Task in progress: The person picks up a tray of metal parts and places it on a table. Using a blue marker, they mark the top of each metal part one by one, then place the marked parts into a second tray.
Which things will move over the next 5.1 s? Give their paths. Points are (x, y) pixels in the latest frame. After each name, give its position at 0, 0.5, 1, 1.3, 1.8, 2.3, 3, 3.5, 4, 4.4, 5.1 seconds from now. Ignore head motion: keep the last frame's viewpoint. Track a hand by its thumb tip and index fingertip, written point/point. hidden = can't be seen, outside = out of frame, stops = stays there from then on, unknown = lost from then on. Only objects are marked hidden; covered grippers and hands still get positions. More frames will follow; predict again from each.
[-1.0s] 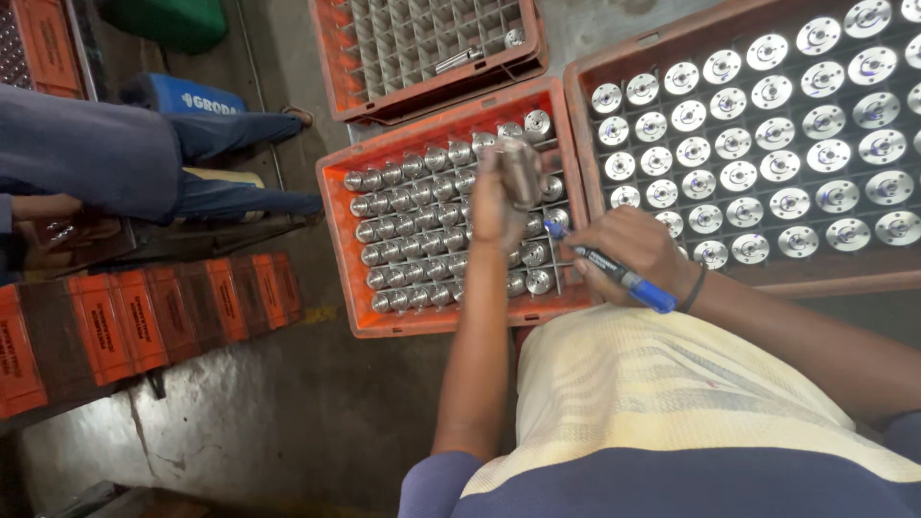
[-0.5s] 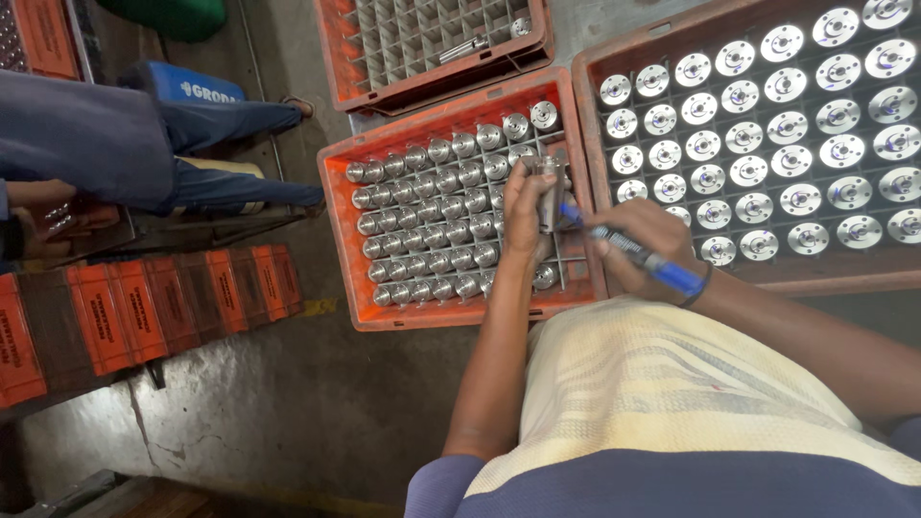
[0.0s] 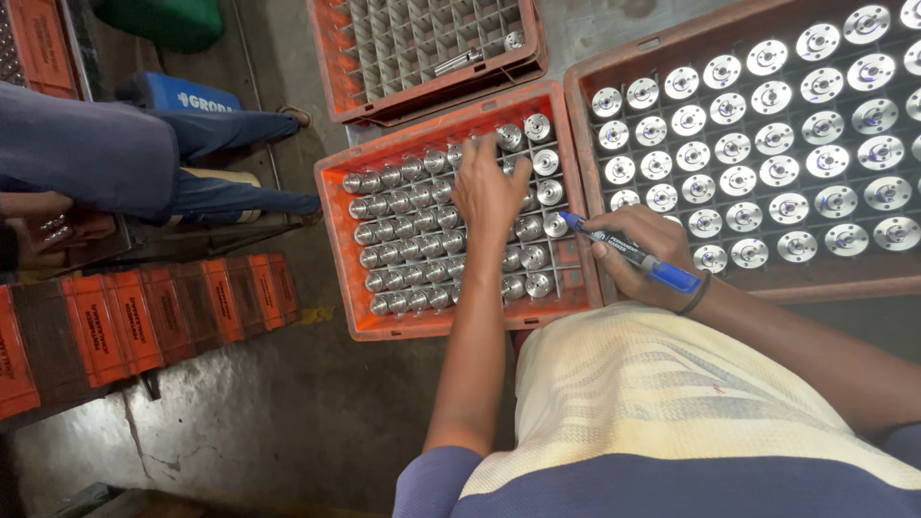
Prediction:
blue marker: (630, 253) (601, 266) (616, 258) (618, 256) (635, 247) (620, 260) (635, 250) (639, 250) (600, 288) (602, 295) (626, 264)
steel cylindrical part: (508, 138) (523, 180) (536, 206) (500, 149) (505, 144) stops
steel cylindrical part: (537, 128) (537, 128) (537, 128) (537, 128) (502, 141) (537, 201) (538, 128) stops
steel cylindrical part: (534, 256) (534, 256) (534, 256) (534, 256) (534, 256) (534, 256) (534, 256) (534, 256) (510, 232) (518, 236) (534, 258)
left hand: (528, 161)/(501, 140) (512, 170)/(526, 158) (535, 184)/(538, 175) (516, 161)/(493, 133) (504, 132)/(478, 132) (514, 174)/(537, 168) (505, 178)/(500, 156) (547, 267)/(519, 243) (487, 202)/(516, 197) (515, 210)/(512, 199) (549, 272)/(527, 253)
right hand: (596, 245)/(591, 226) (572, 256)/(566, 242) (579, 254)/(572, 237) (585, 247)/(580, 228) (595, 239)/(589, 222) (582, 253)/(574, 238) (602, 238)/(598, 221) (602, 240)/(596, 224) (570, 277)/(560, 265) (570, 286)/(559, 271) (592, 257)/(585, 242)

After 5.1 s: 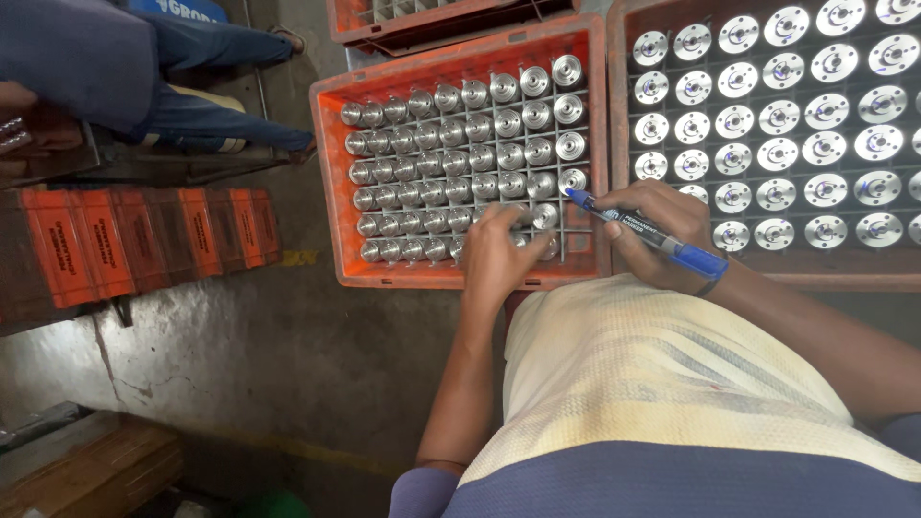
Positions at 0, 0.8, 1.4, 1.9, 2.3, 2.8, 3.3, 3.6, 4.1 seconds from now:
blue marker: (645, 233) (627, 248) (678, 246) (804, 266) outside hidden hidden hidden outside
steel cylindrical part: (547, 246) (529, 194) (543, 251) hidden hidden hidden hidden hidden (619, 251)
steel cylindrical part: hidden hidden (645, 204) (645, 204) (645, 204) (645, 204) (645, 204) (642, 208) (735, 210)
left hand: (555, 234)/(534, 212) (491, 165)/(530, 161) (539, 266)/(543, 239) (610, 261)/(608, 235) (651, 208)/(624, 166) (628, 193)/(619, 168) (650, 230)/(625, 193) (654, 220)/(626, 189) (707, 181)/(707, 169)
right hand: (609, 221)/(603, 204) (584, 249)/(575, 237) (641, 225)/(638, 210) (772, 251)/(792, 218) outside outside outside outside (912, 296)/(899, 282)

